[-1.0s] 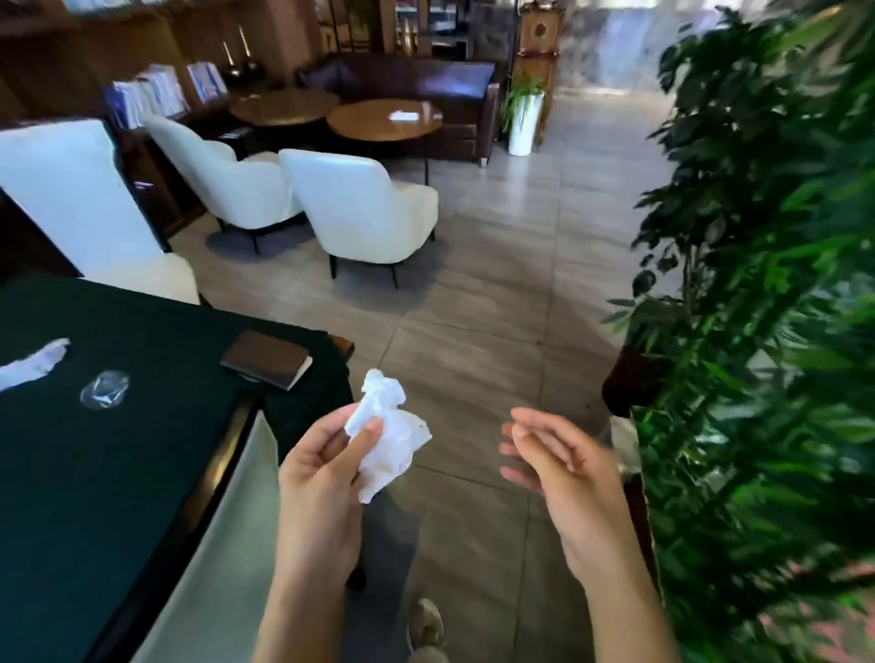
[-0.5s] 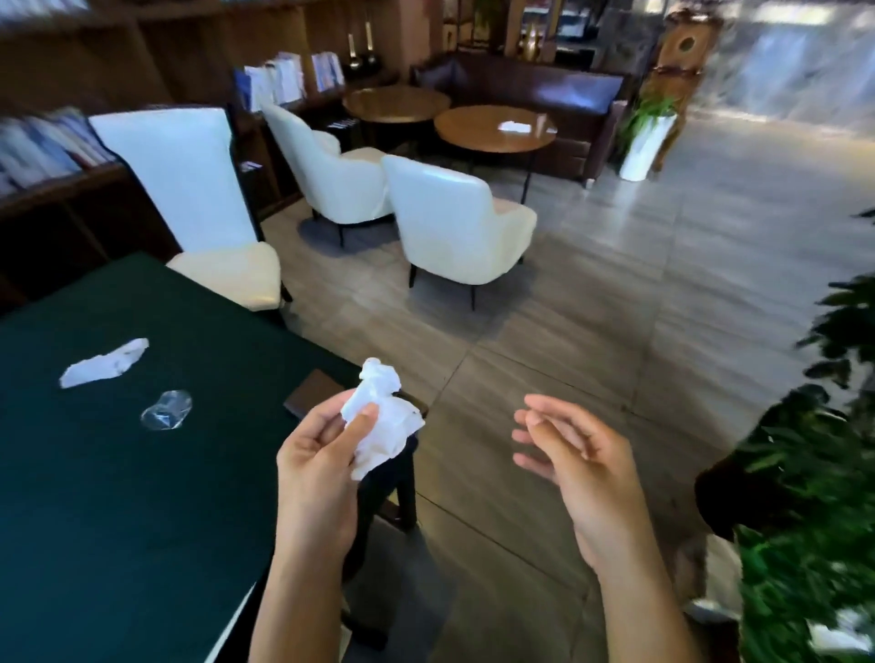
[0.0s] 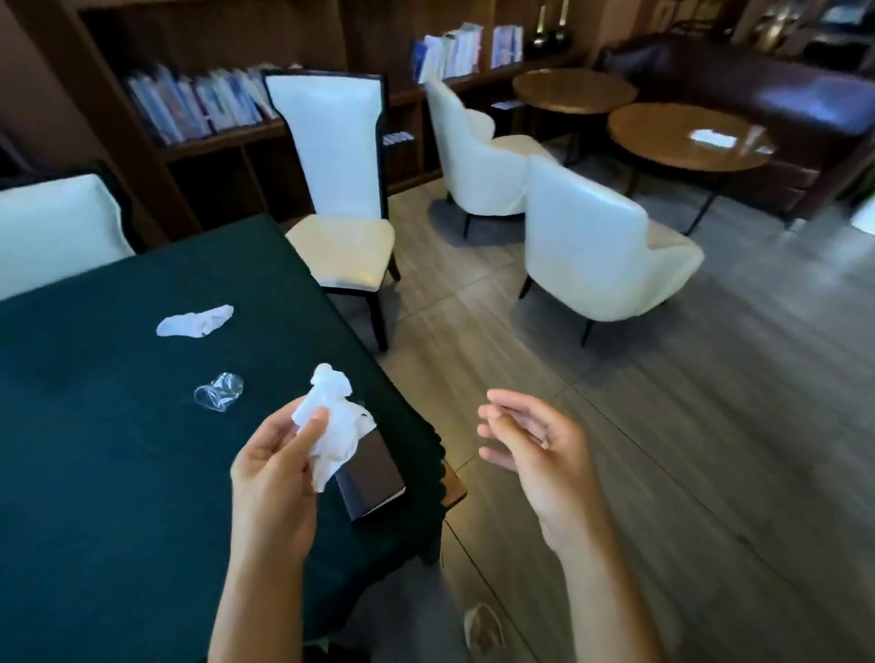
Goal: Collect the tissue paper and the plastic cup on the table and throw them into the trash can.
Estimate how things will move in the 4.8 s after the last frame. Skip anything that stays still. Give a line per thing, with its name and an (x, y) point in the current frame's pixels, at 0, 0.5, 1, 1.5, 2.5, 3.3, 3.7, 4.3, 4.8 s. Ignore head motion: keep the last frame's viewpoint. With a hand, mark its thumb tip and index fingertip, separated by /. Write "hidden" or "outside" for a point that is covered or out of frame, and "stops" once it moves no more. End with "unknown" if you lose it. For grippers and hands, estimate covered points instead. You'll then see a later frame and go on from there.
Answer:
crumpled white tissue: (332, 424) (197, 458) (127, 395) (112, 374) (108, 391) outside hidden hidden hidden
crumpled white tissue: (195, 323) (195, 323) (195, 323) (187, 321) (127, 397) outside hidden hidden hidden
clear plastic cup: (219, 392) (219, 392) (219, 392) (219, 392) (226, 399) outside hidden hidden hidden
left hand: (322, 416)/(327, 398) (179, 456)/(175, 440) (110, 392)/(110, 383) (100, 370)/(101, 365) (91, 397)/(92, 389) outside unknown
right hand: (495, 412)/(491, 396) (304, 367)/(297, 362) (211, 350)/(211, 344) (196, 341)/(201, 335) (236, 397)/(233, 394) outside unknown

